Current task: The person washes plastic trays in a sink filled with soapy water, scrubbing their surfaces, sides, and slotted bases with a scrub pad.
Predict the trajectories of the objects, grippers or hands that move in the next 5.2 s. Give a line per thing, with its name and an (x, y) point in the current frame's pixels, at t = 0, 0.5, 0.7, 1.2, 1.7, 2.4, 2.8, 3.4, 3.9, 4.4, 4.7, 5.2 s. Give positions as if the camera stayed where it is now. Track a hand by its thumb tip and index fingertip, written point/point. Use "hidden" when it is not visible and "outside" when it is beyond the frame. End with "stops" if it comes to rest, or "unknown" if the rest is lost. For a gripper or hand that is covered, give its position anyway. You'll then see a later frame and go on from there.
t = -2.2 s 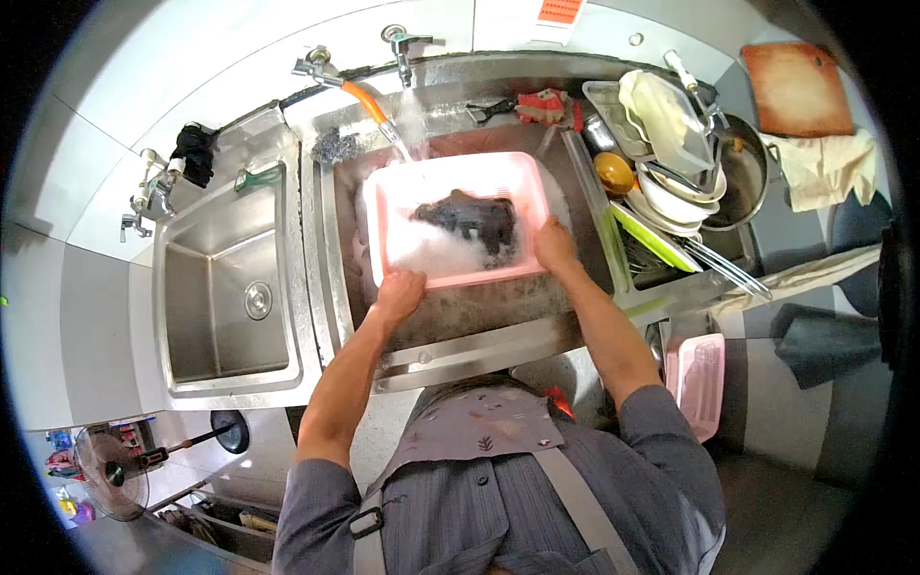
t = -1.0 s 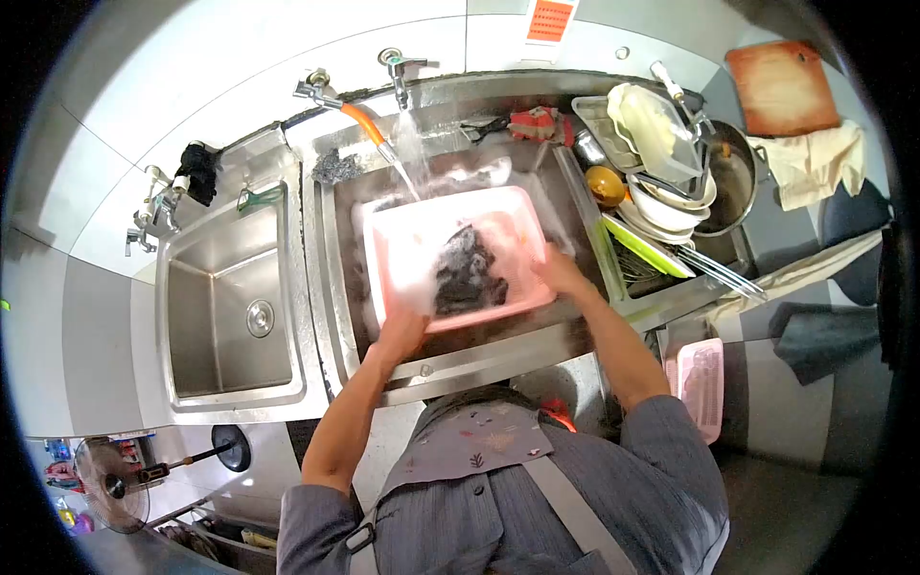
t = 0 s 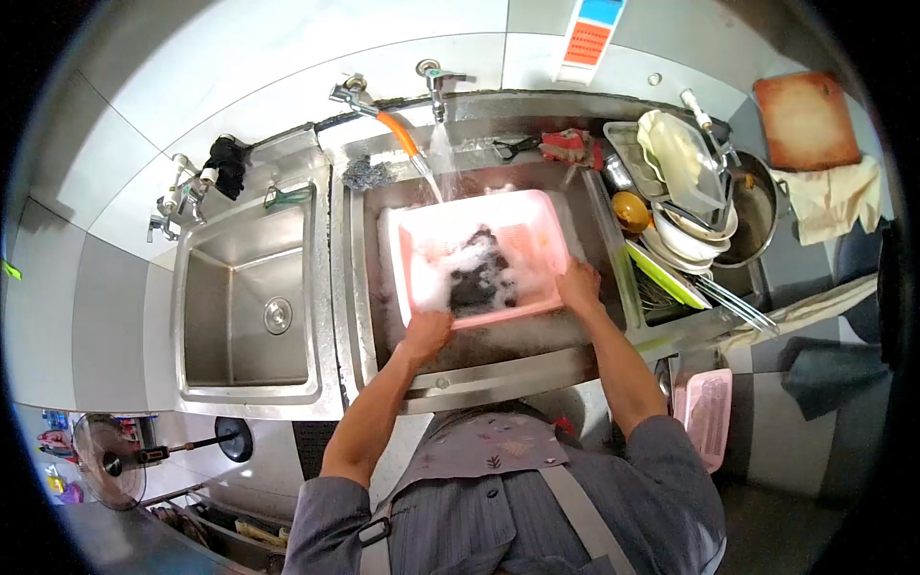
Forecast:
pink slotted plastic tray: (482, 259) (487, 258) (480, 262) (476, 263) (476, 265) (486, 279) (471, 272) (485, 286) (479, 271) (490, 265) (482, 272) (487, 266)
left hand: (449, 333)/(443, 325) (449, 327)/(445, 322) (422, 261)/(422, 261) (363, 68)/(349, 77) (340, 126)/(336, 108) (415, 309)/(403, 308) (398, 304)/(383, 297) (406, 302)/(391, 293) (410, 286)/(383, 277) (416, 279)/(393, 269) (406, 286)/(387, 279) (405, 289)/(389, 278)
right hand: (560, 276)/(572, 263) (568, 278)/(577, 269) (564, 279)/(574, 268) (557, 276)/(567, 269) (556, 279)/(568, 267) (566, 289)/(576, 269) (540, 268)/(554, 260) (564, 299)/(575, 285) (557, 281)/(567, 269) (570, 276)/(577, 269) (558, 281)/(570, 270) (564, 275)/(571, 268)

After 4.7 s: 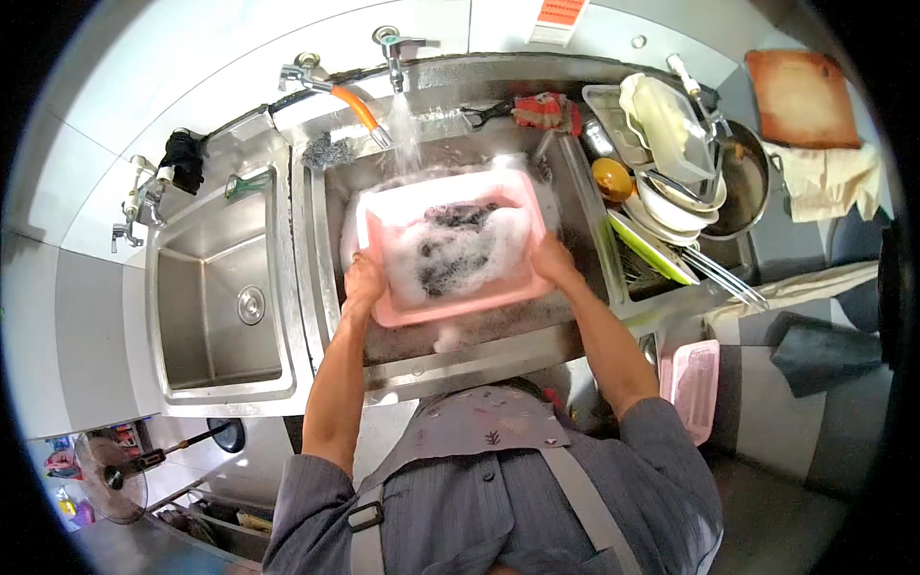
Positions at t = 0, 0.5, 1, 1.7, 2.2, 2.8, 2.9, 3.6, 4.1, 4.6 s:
pink slotted plastic tray: (454, 247) (459, 241) (456, 240) (465, 247) (456, 238) (467, 235) (466, 231) (452, 242) (456, 224) (453, 222)
left hand: (375, 266)/(356, 260) (374, 269)/(357, 259) (377, 275)/(356, 272) (395, 292)/(373, 278) (383, 261)/(356, 239) (393, 277)/(365, 256) (397, 280)/(368, 254) (355, 268)/(372, 275) (360, 260)/(381, 261) (408, 303)/(408, 309)
right hand: (535, 253)/(548, 241) (541, 248)/(549, 239) (539, 232)/(544, 219) (542, 229)/(550, 217) (531, 238)/(543, 228) (547, 226)/(553, 215) (548, 210)/(557, 199) (554, 234)/(554, 244) (547, 220)/(547, 224) (513, 301)/(519, 299)

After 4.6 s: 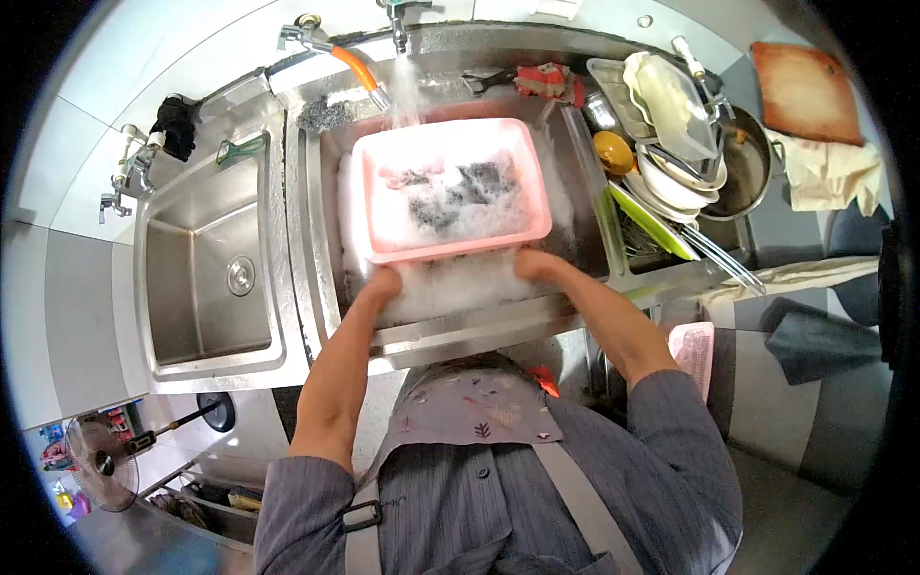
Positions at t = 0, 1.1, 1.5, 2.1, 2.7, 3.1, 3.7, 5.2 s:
pink slotted plastic tray: (450, 190) (450, 184) (452, 202) (469, 195) (451, 222) (467, 200) (438, 206) (423, 183)
left hand: (403, 272)/(402, 278) (398, 265)/(397, 259) (424, 296)/(425, 297) (383, 248)/(385, 237) (399, 302)/(399, 299) (412, 277)/(410, 279) (377, 279)/(375, 281) (408, 67)/(416, 60)
right hand: (510, 271)/(516, 270) (530, 257)/(540, 254) (539, 190)/(548, 181) (541, 238)/(545, 226) (542, 223)/(540, 208) (551, 205)/(560, 191) (526, 223)/(535, 202) (409, 61)/(405, 59)

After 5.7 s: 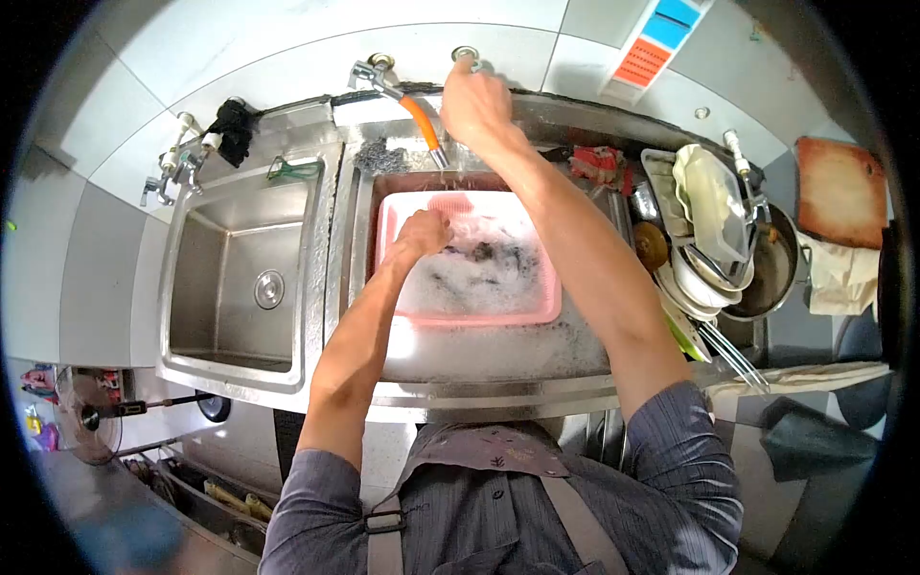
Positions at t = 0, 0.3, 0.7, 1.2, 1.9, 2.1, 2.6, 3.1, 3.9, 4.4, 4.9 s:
left hand: (452, 232)/(444, 228) (462, 209)/(456, 213) (457, 316)/(450, 303) (304, 276)/(305, 266) (233, 286)/(234, 279) (198, 263)/(196, 255) (145, 221)/(142, 207) (144, 208)/(147, 188) (152, 189)/(152, 182) (156, 178)/(155, 174) (138, 200)/(128, 191)
right hand: (458, 95)/(474, 73) (465, 115)/(473, 130) (502, 282)/(488, 271) (468, 294)/(476, 268) (187, 197)/(211, 167) (169, 178)/(200, 162) (198, 163)/(192, 145) (255, 203)/(258, 171) (343, 271)/(343, 240) (369, 291)/(374, 264) (348, 303)/(360, 279)

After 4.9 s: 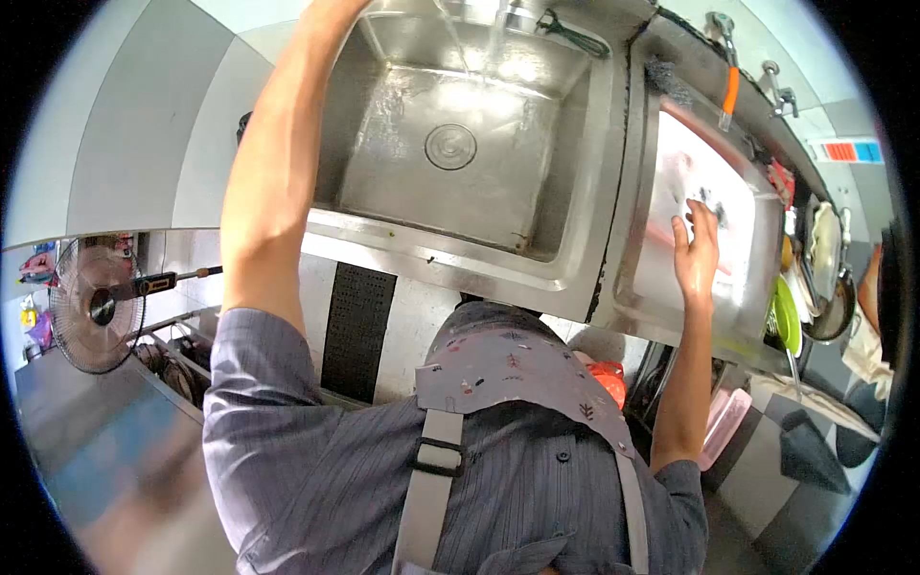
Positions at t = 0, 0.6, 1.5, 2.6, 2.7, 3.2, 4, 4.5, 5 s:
pink slotted plastic tray: (701, 204) (701, 204) (723, 210) (701, 215) (703, 215) (722, 234) (714, 242) (717, 246) (716, 238)
dark scrub cloth: hidden hidden (696, 203) (693, 209) (681, 199) (702, 246) (700, 247) (683, 224) (702, 228)
left hand: outside (311, 136)/(301, 129) (677, 267)/(686, 238) (645, 221)/(630, 186) (649, 222)/(632, 186) (680, 260)/(653, 211) (683, 246)/(646, 239) (672, 251)/(654, 253) (675, 231)/(653, 214)
right hand: (671, 217)/(684, 198) (464, 315)/(440, 264) (674, 194)/(684, 183) (689, 213)/(688, 198) (677, 205)/(674, 193) (707, 241)/(701, 236) (710, 261)/(710, 250) (678, 247)/(676, 237) (708, 240)/(712, 231)

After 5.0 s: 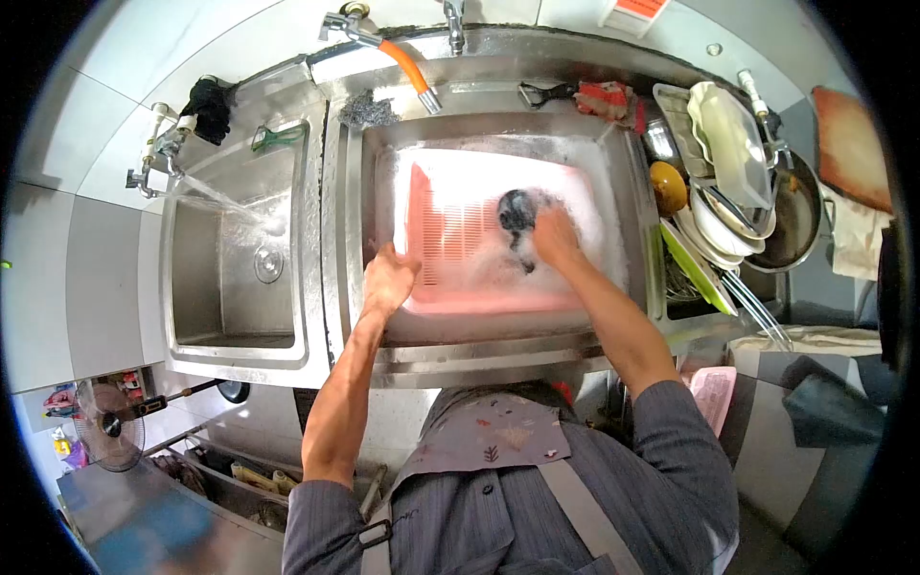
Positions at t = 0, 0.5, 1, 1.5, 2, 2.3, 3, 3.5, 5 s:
pink slotted plastic tray: (496, 234) (494, 224) (498, 228) (494, 235) (502, 237) (502, 240) (497, 232) (498, 233) (486, 218)
dark scrub cloth: (520, 221) (456, 232) (507, 240) (485, 254) (473, 235) (425, 230) (539, 183) (439, 225) (570, 241)
left hand: (412, 262)/(394, 254) (405, 236)/(384, 214) (412, 245)/(389, 216) (407, 254)/(383, 229) (418, 269)/(395, 241) (415, 271)/(397, 240) (414, 256)/(399, 236) (369, 228)/(407, 225) (412, 226)/(405, 231)
right hand: (532, 231)/(539, 217) (435, 271)/(432, 236) (503, 234)/(510, 217) (498, 281)/(485, 254) (419, 239)/(421, 210) (408, 204)/(401, 187) (507, 167)/(510, 150) (414, 280)/(409, 273) (584, 253)/(573, 240)

